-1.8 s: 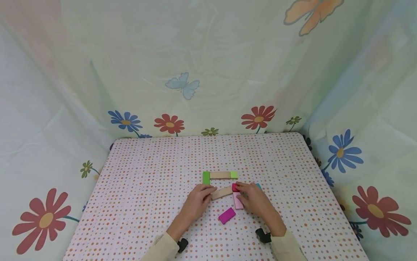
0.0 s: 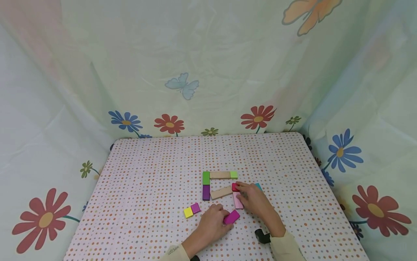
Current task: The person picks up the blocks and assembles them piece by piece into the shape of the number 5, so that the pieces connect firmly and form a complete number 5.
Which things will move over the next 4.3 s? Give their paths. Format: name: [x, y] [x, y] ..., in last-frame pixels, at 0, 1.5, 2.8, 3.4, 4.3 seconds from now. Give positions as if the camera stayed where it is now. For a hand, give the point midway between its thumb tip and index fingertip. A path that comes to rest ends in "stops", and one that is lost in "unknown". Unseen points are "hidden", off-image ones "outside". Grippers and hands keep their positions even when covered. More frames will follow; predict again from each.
left hand: [240, 220] [243, 221] [223, 196] stops
right hand: [245, 190] [245, 190] [246, 190] [245, 191] [265, 188]

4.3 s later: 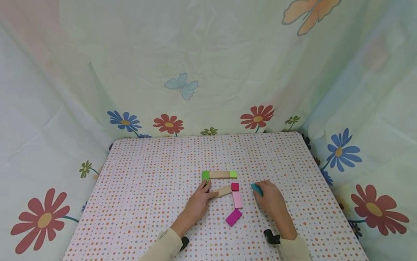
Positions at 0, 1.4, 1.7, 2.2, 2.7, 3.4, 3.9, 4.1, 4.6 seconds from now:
light blue rectangular block: [257, 189] [232, 197] [224, 203] [219, 210] stops
left hand: [222, 195] [221, 195] [221, 195] [220, 195] [221, 196] [221, 195] [222, 193] [225, 198] [227, 211]
right hand: [265, 187] [237, 196] [230, 203] [225, 211] [233, 198] [243, 191] stops

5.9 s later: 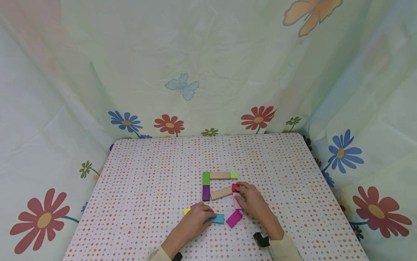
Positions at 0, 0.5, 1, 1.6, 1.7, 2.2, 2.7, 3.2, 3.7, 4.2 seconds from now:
light blue rectangular block: [218, 218] [218, 224] [219, 226] stops
small pink-purple cube: hidden [195, 207] [195, 207] [195, 207] [195, 207] [195, 208] [195, 209] [196, 209] [202, 217] [203, 225]
left hand: [223, 219] [224, 225] [226, 227] [228, 231] [228, 230] [222, 217] [209, 209] [210, 208] [214, 217] [216, 224]

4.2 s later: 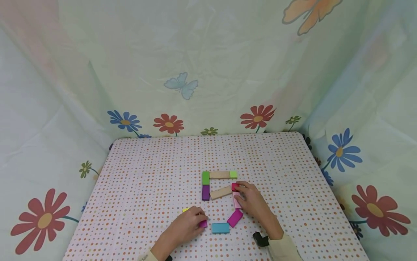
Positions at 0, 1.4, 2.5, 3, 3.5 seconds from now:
small yellow cube: [186, 210] [186, 210] [188, 213] [192, 212] [200, 218]
left hand: [216, 224] [221, 227] [200, 213] [204, 213] [212, 218]

